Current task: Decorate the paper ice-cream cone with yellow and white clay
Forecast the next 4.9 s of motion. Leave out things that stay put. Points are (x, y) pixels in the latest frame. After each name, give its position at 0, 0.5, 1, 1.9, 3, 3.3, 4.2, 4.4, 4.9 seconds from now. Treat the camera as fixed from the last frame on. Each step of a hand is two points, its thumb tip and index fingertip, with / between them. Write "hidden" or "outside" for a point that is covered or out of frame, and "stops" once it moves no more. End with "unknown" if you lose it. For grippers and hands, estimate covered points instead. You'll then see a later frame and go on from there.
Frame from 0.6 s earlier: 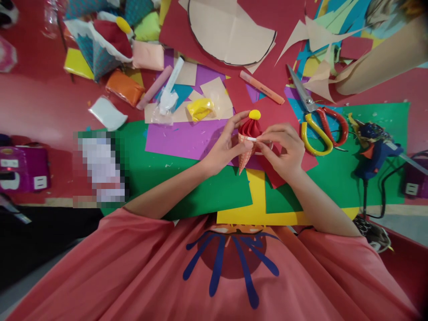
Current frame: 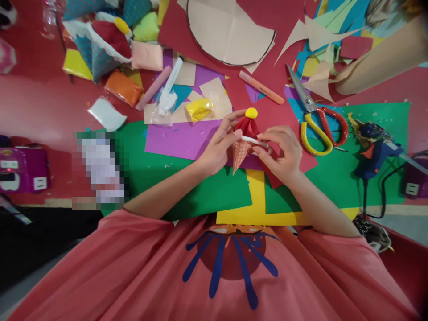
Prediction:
left hand: (243, 128)/(249, 111) (237, 120)/(247, 113) (235, 122)/(248, 119) (230, 123)/(250, 127) (233, 124)/(256, 133) (223, 114)/(258, 132) (249, 140)/(255, 138) (247, 138)/(255, 141) (252, 140)/(253, 141)
right hand: (254, 147)/(254, 139) (259, 143)/(257, 141) (256, 144)/(259, 139) (255, 145)/(258, 144) (257, 143)/(258, 142) (256, 140)/(257, 139) (264, 138)/(263, 133) (266, 137)/(264, 135) (262, 138)/(264, 137)

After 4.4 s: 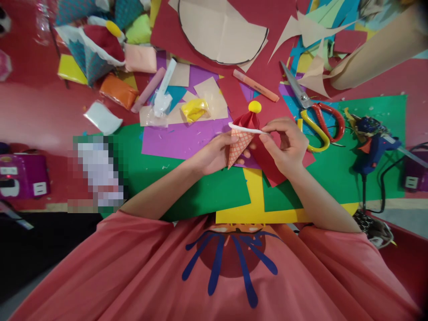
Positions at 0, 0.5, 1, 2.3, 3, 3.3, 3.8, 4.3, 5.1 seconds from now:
white clay strip: (246, 130) (246, 131) (247, 133) (249, 130) (250, 123) stops
left hand: (242, 137)/(251, 139) (247, 138)/(249, 139) (252, 141)/(249, 142) (251, 142)/(252, 140) (244, 131)/(254, 138) (244, 128)/(249, 141) (243, 126)/(253, 141) (239, 125)/(252, 141) (237, 130)/(255, 140)

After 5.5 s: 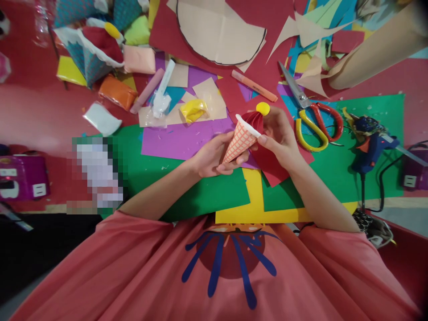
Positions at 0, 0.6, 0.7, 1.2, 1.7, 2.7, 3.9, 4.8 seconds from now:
paper ice-cream cone with red top and yellow ball: (245, 134) (249, 135) (249, 135) (243, 135) (232, 124) (239, 130) (244, 136) (243, 137)
white clay strip: (249, 128) (247, 133) (247, 133) (241, 132) (233, 120) (242, 129) (245, 135) (243, 133)
left hand: (240, 128)/(257, 148) (243, 136)/(246, 125) (246, 145)/(241, 112) (244, 146)/(239, 117) (232, 128)/(225, 107) (243, 139)/(234, 113) (246, 149)/(240, 122) (243, 145)/(236, 124)
right hand: (257, 138)/(259, 112) (254, 145)/(252, 119) (253, 146)/(253, 119) (253, 145)/(250, 120) (261, 126)/(254, 124) (252, 140)/(252, 135) (248, 146)/(250, 139) (249, 141)/(247, 134)

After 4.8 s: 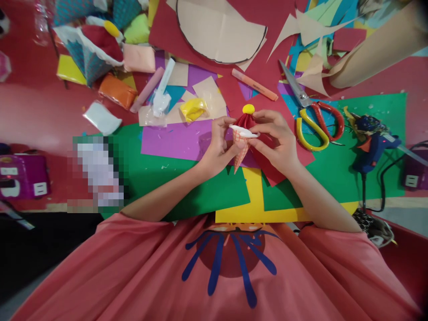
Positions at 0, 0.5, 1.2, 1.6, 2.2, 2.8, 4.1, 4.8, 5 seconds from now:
paper ice-cream cone with red top and yellow ball: (243, 136) (243, 144) (242, 145) (243, 145) (242, 145) (243, 145) (243, 144) (245, 137) (245, 137)
white clay strip: (243, 132) (246, 140) (245, 140) (244, 140) (243, 141) (244, 139) (246, 141) stops
left hand: (244, 144)/(236, 123) (243, 143)/(245, 137) (242, 144)/(239, 142) (244, 145)/(242, 139) (242, 143)/(243, 139) (240, 142)/(244, 136) (244, 144)/(244, 136) (239, 142)/(238, 137) (239, 140)/(238, 138)
right hand: (249, 141)/(247, 134) (246, 141)/(244, 139) (245, 140)/(244, 141) (247, 141)/(245, 142) (246, 140)/(244, 142) (241, 143)/(245, 142) (259, 130)/(257, 124) (240, 152)/(240, 135) (240, 152)/(239, 134)

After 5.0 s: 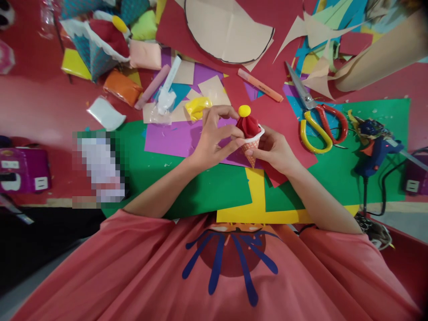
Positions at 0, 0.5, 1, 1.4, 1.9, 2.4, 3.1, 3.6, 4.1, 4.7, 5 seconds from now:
paper ice-cream cone with red top and yellow ball: (250, 137) (252, 139) (252, 139) (253, 141) (253, 138) (252, 139) (255, 143) (256, 148) (250, 144) stops
left hand: (245, 140)/(242, 138) (247, 144)/(243, 141) (245, 146)/(241, 141) (251, 148)/(243, 144) (244, 142)/(239, 134) (248, 145)/(244, 141) (250, 149)/(250, 128) (247, 149)/(247, 137) (246, 140)/(242, 135) (242, 145)/(246, 138) (244, 142)/(246, 138)
right hand: (245, 152)/(243, 134) (241, 156)/(244, 135) (247, 150)/(246, 144) (254, 145)/(245, 144) (260, 136)/(246, 137) (253, 140)/(241, 133) (259, 118)/(240, 151) (257, 122)/(243, 150) (250, 139)/(253, 137) (241, 142)/(255, 142) (242, 142)/(254, 142)

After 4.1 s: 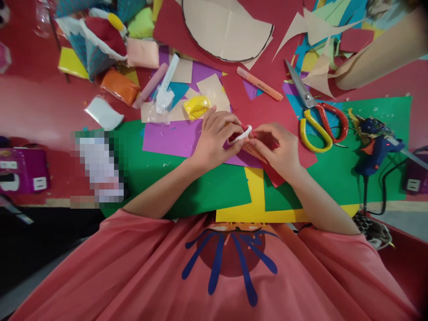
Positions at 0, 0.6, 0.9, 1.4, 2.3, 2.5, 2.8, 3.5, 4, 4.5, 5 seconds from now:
right hand: (249, 139)/(252, 136) (240, 142)/(254, 142) (241, 141)/(252, 141) (243, 142)/(249, 141) (247, 141)/(246, 141) (248, 141)/(247, 142) (247, 141)/(250, 138) (243, 143)/(246, 142) stops

